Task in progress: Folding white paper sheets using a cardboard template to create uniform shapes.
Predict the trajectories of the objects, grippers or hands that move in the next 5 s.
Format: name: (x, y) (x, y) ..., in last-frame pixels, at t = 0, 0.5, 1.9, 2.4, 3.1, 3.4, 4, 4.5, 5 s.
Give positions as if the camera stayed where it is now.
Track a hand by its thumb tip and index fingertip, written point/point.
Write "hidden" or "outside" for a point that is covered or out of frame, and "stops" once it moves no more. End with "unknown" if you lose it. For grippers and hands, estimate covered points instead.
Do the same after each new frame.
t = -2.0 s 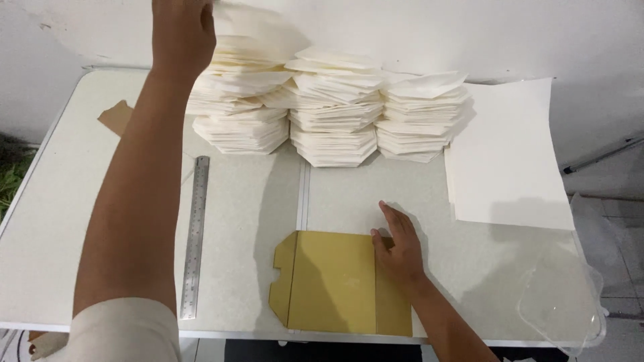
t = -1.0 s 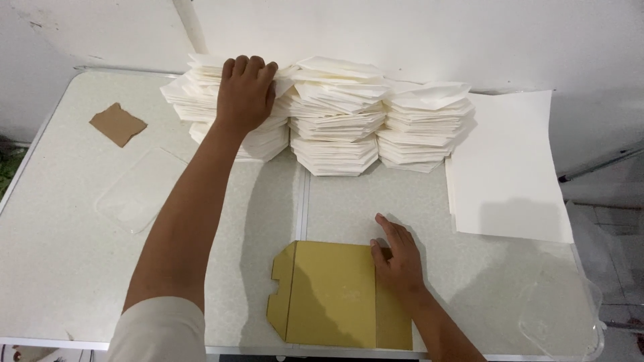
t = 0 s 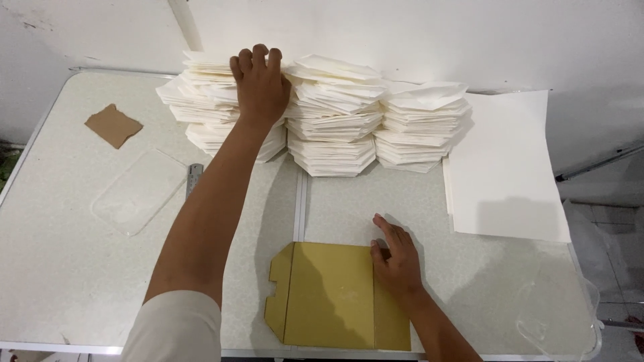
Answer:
yellow-brown cardboard template: (341, 296) (341, 296) (341, 296) (341, 296) (341, 296) (341, 296) (383, 304) (390, 330) (398, 287)
white paper sheet: (502, 167) (502, 167) (504, 169) (503, 167) (385, 206) (321, 236) (306, 228) (296, 218) (285, 201)
left hand: (277, 80)/(275, 59) (274, 84)/(283, 62) (333, 241)/(321, 227) (334, 239)/(319, 229) (308, 215)/(327, 228) (289, 216)/(300, 209) (272, 202)/(275, 204) (256, 196)/(260, 197) (251, 195)/(254, 193)
right hand: (376, 243)/(377, 219) (377, 243)/(376, 220) (462, 212)/(473, 210) (498, 204)/(491, 201) (348, 243)/(343, 241) (272, 309)/(276, 308) outside/(311, 327) (324, 356)/(323, 340) (363, 304)/(356, 283)

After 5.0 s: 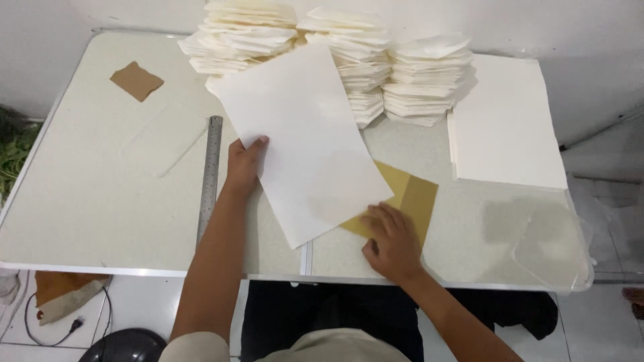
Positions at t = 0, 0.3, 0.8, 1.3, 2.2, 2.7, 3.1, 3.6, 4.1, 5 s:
yellow-brown cardboard template: (404, 196) (405, 193) (400, 176) (403, 181) (440, 138) (377, 198) (366, 201) (351, 199) (344, 200) (342, 194)
white paper sheet: (300, 143) (300, 146) (305, 142) (312, 162) (331, 185) (322, 198) (313, 199) (335, 229) (341, 221) (341, 221)
left hand: (269, 137)/(271, 137) (271, 139)/(271, 139) (273, 137)/(274, 135) (278, 159)/(272, 144) (301, 199)/(302, 209) (246, 155)/(242, 155) (285, 159)/(282, 156) (263, 206)/(263, 210) (281, 209)/(270, 171) (298, 208)/(302, 188)
right hand: (370, 240)/(364, 222) (385, 239)/(370, 223) (400, 206)/(421, 187) (406, 199)/(453, 163) (514, 118)/(517, 90) (406, 148)/(400, 136) (393, 148)/(385, 138) (363, 142)/(355, 132) (395, 181)/(391, 167) (388, 208)/(379, 187)

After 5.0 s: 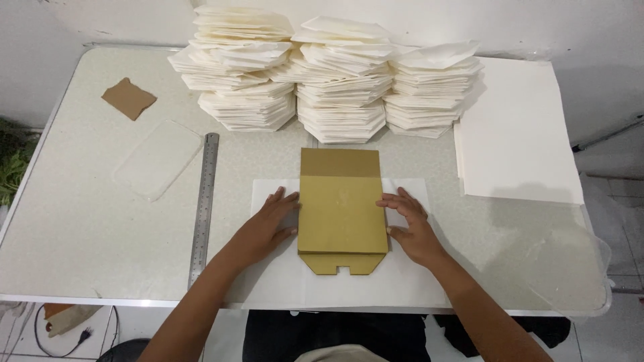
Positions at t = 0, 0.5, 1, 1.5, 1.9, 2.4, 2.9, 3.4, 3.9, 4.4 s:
yellow-brown cardboard template: (342, 211) (341, 209) (343, 190) stops
left hand: (295, 230)/(300, 208) (297, 176)/(302, 174) (305, 162)/(302, 163) (306, 164)/(303, 165) (303, 164)/(302, 169) (303, 164)/(301, 169) (289, 194)/(276, 182) (292, 197)/(285, 183) (267, 208)/(264, 209) (297, 201)/(292, 214)
right hand: (390, 227)/(380, 204) (390, 184)/(384, 179) (385, 173)/(386, 162) (398, 190)/(393, 174) (394, 190)/(389, 174) (377, 196)/(376, 183) (364, 205)/(362, 189) stops

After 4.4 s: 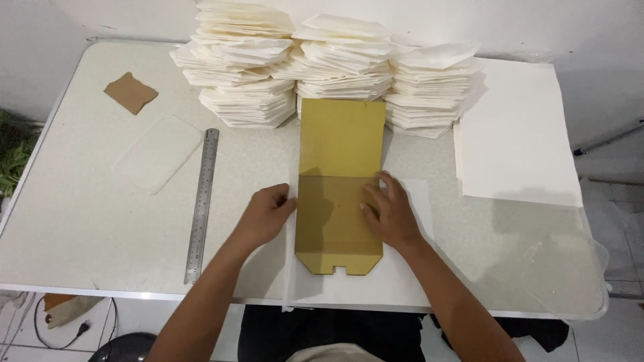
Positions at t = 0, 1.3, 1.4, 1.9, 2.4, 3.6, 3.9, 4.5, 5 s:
yellow-brown cardboard template: (340, 189) (346, 191) (346, 190) (344, 189) (347, 166) stops
left hand: (294, 199)/(289, 212) (255, 209)/(238, 218) (254, 209)/(238, 219) (262, 204)/(243, 217) (349, 211)/(345, 217) (357, 218)/(353, 218) (357, 219)/(352, 217) (353, 236)/(359, 210) (351, 235)/(353, 205)
right hand: (364, 204)/(364, 187) (346, 271)/(353, 253) (343, 270)/(350, 253) (340, 269)/(341, 251) (342, 264)/(343, 240) (385, 242)/(368, 234) (381, 244)/(367, 237) (380, 246)/(365, 240) (353, 248)/(348, 235)

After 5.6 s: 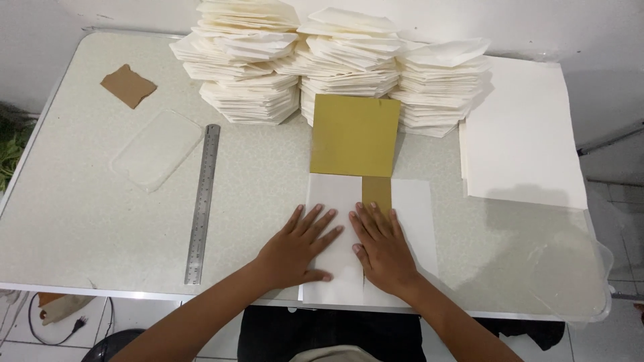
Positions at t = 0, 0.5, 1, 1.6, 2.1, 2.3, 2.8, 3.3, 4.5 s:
left hand: (335, 278)/(341, 230) (305, 303)/(331, 291) (288, 284)/(294, 289) (350, 214)/(350, 186) stops
right hand: (355, 243)/(348, 214) (355, 245)/(351, 213) (354, 241)/(351, 210) (354, 239)/(351, 210) (395, 220)/(429, 186) (396, 217)/(432, 184) (397, 197)/(408, 161) (359, 200)/(359, 174) (347, 253)/(349, 221)

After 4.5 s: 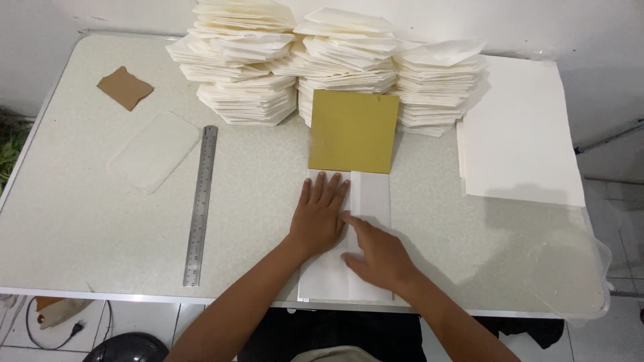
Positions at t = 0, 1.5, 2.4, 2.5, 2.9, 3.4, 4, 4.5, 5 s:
left hand: (346, 213)/(347, 185) (344, 207)/(342, 181) (344, 206)/(343, 180) (344, 207)/(342, 180) (344, 206)/(342, 178) (344, 199)/(341, 174) (344, 197)/(340, 170) (342, 196)/(340, 173) (340, 216)/(334, 187)
right hand: (347, 253)/(348, 221) (390, 254)/(372, 237) (395, 241)/(384, 244) (395, 242)/(384, 245) (395, 243)/(385, 249) (375, 262)/(366, 245) (352, 276)/(364, 286) (354, 223)/(358, 230) (356, 216)/(361, 227)

